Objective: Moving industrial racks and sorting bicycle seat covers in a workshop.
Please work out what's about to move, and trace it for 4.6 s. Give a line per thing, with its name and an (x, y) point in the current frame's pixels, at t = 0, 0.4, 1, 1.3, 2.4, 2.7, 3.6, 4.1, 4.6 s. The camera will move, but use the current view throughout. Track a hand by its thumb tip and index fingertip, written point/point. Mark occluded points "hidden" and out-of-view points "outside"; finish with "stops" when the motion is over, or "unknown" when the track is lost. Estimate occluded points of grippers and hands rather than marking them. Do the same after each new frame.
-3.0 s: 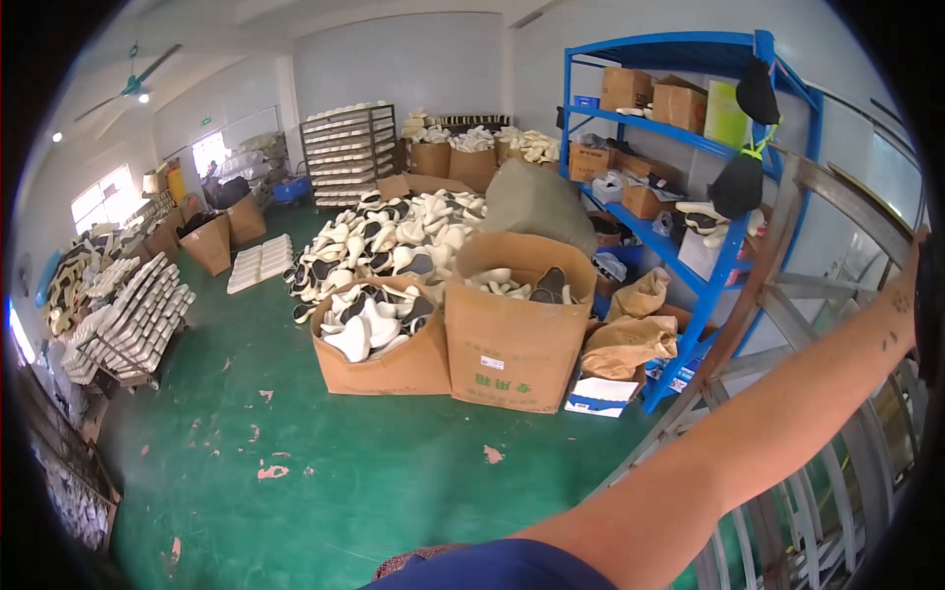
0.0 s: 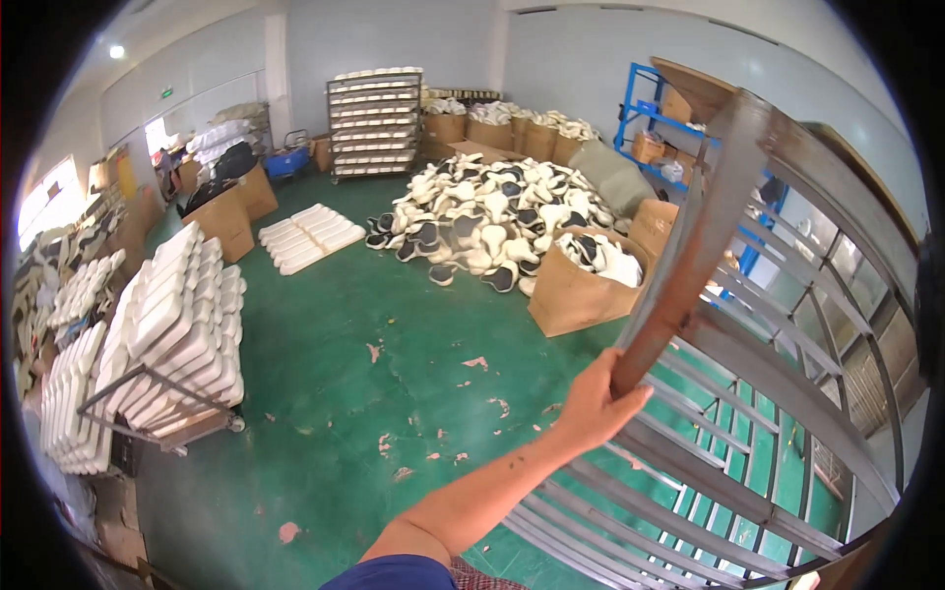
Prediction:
empty grey metal rack: (753, 376) (753, 418) (695, 435) (646, 412) (516, 312) stops
plywood boards with red lettering: (783, 125) (783, 125) (783, 125) (783, 125) (684, 49) (564, 71) (501, 118) (486, 111) (454, 109)
left hand: (647, 388)/(635, 367) outside/(622, 589) outside (422, 220)/(429, 206) (374, 35)/(389, 39) (375, 38)/(411, 52) (289, 153)/(308, 138) (264, 183)/(294, 176) (232, 167)/(261, 144)

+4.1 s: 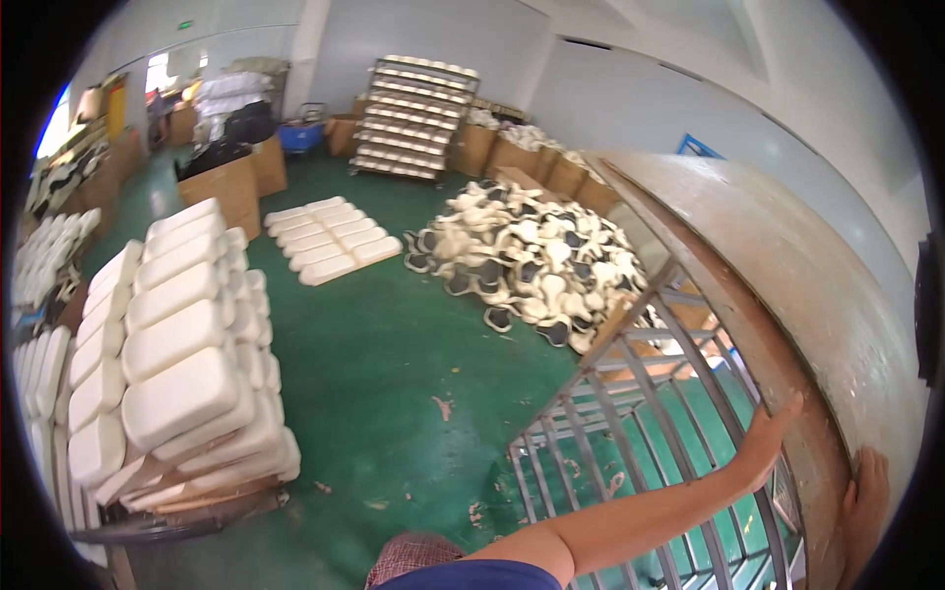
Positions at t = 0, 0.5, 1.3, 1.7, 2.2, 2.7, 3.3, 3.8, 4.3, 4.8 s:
plywood boards with red lettering: (790, 310) (799, 321) (805, 415) (789, 431) (687, 434) (476, 445) (394, 489) (422, 464) (434, 436) (387, 350)
left hand: (793, 398)/(798, 394) (777, 359)/(806, 355) (672, 436)/(682, 409) (657, 411)/(673, 402) (523, 470)/(541, 451) (296, 381)/(302, 365) (391, 529)/(388, 511) (450, 520)/(436, 515) (462, 461)/(454, 464) (417, 365)/(408, 370)

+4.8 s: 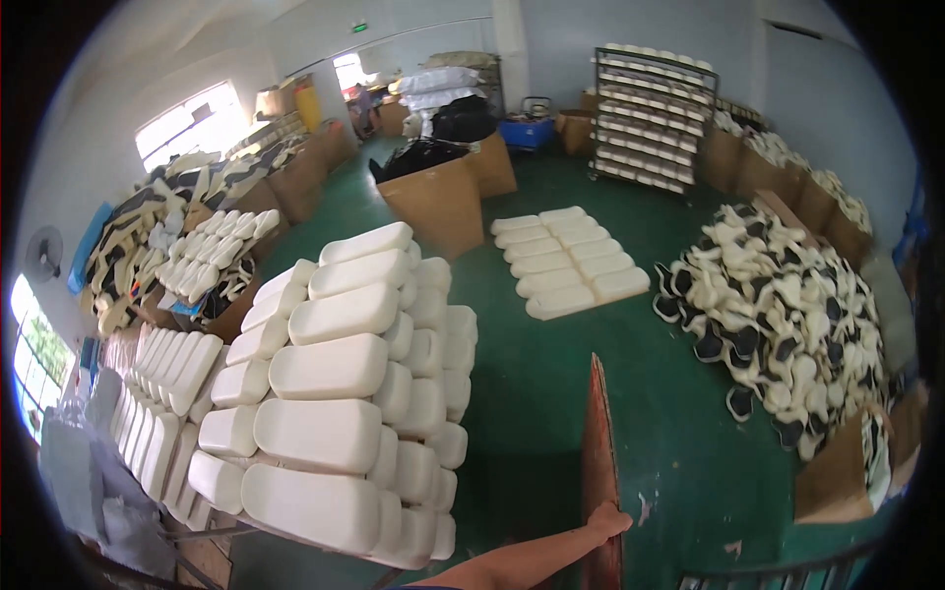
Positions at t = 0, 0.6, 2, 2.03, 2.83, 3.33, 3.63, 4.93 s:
plywood boards with red lettering: (601, 479) (540, 310) (426, 214) (426, 216) (409, 199) (406, 192) (399, 194) (381, 206)
left hand: (626, 524)/(615, 517) (552, 321)/(548, 322) (397, 214)/(392, 221) (398, 214)/(393, 220) (455, 245)/(460, 249) (447, 213)/(458, 208) (435, 212)/(438, 211) (473, 253)/(462, 263)
right hand: outside (594, 355)/(604, 364) (408, 187)/(408, 186) (410, 189)/(410, 186) (420, 183)/(420, 184) (395, 175)/(398, 174) (397, 182)/(395, 183) (397, 215)/(392, 214)

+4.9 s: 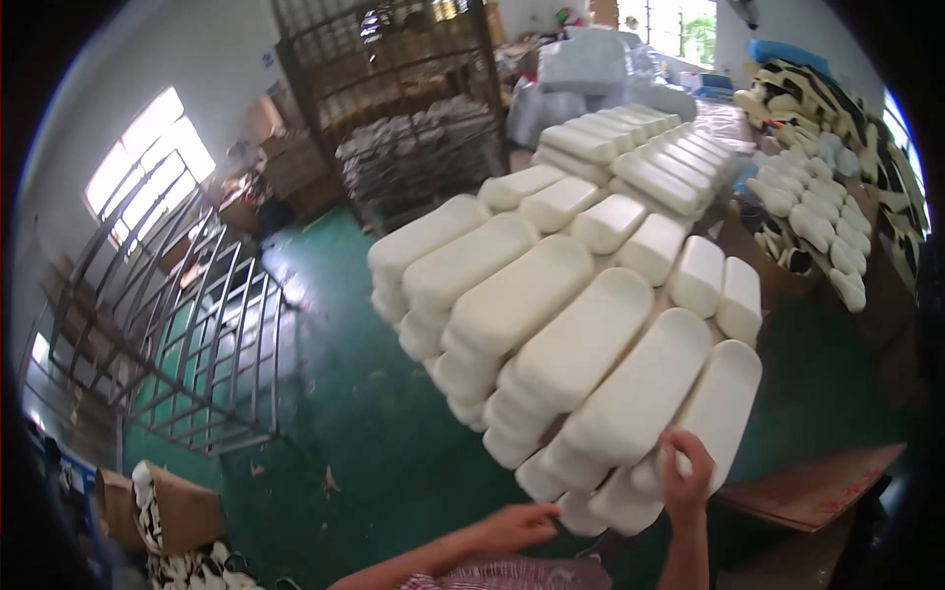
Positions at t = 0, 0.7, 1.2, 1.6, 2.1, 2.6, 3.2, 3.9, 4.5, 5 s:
hand cart stacked with white foam seats: (576, 332) (576, 332) (576, 332) (428, 217) (416, 211) (386, 220) (344, 203) (359, 193) (347, 199) (322, 196)
left hand: (550, 534)/(561, 516) (300, 458)/(303, 456) (256, 373)/(256, 374) (287, 235)/(289, 235) (332, 205)/(335, 206) (370, 182)/(382, 186) (369, 168)/(372, 169) (369, 152)/(370, 153) (359, 163)/(362, 161) (331, 178)/(330, 178)
right hand: (675, 446)/(675, 435) (244, 269)/(234, 261) (415, 202)/(436, 204) (413, 204)/(421, 208) (380, 243)/(386, 245) (311, 267)/(313, 268) (289, 234)/(289, 234) (298, 202)/(301, 208) (287, 211)/(290, 214) (264, 239)/(265, 237)

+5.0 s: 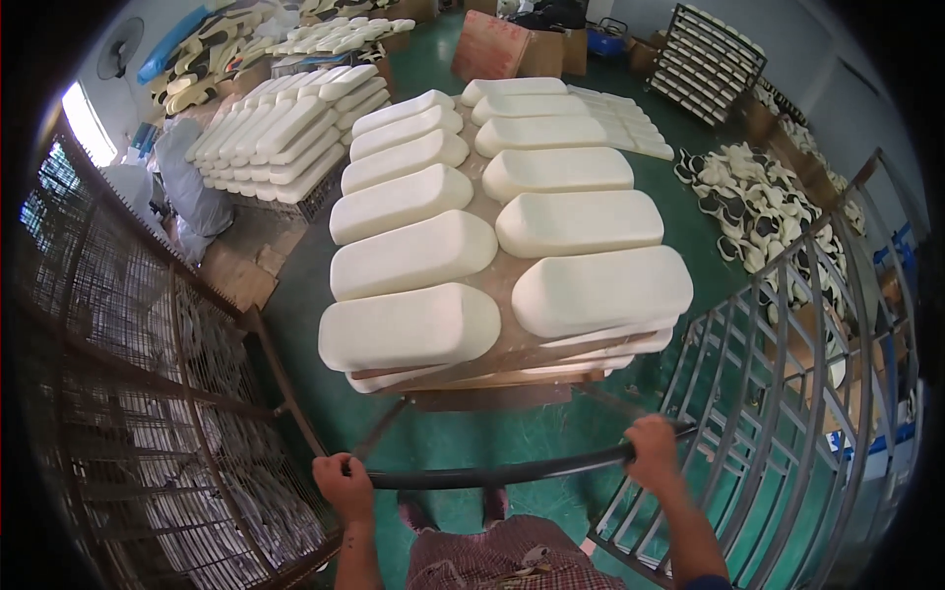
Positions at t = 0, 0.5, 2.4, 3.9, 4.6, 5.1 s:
empty grey metal rack: (775, 398) (844, 447) (810, 385) stops
hand cart stacked with white foam seats: (499, 243) (567, 238) (641, 236) (621, 450) (484, 392) (430, 271)
left hand: (350, 461)/(348, 463) (514, 475)/(490, 471) (748, 402)/(737, 388) outside outside outside
right hand: (632, 455)/(635, 441) (812, 499)/(837, 480) (816, 438)/(822, 425) outside/(712, 574) outside/(406, 550) (270, 348)/(271, 305)

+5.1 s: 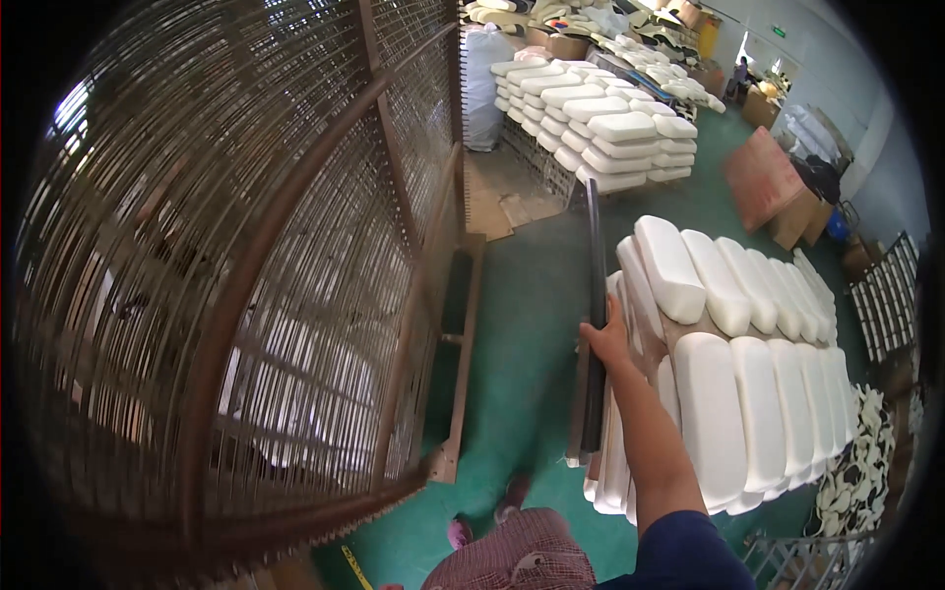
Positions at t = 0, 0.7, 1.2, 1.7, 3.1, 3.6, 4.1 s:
hand cart stacked with white foam seats: (723, 361) (704, 253) (695, 206) hidden hidden hidden hidden
left hand: outside (456, 397)/(452, 402) (478, 260)/(476, 266) (492, 180)/(491, 184) (362, 141)/(361, 146) (307, 149)/(305, 158) (253, 158)/(251, 167)
right hand: (586, 327)/(612, 291) (632, 193)/(651, 180) (658, 166)/(676, 162) (648, 117)/(655, 109) (344, 70)/(338, 71) (290, 147)/(290, 151) (255, 171)/(255, 175)

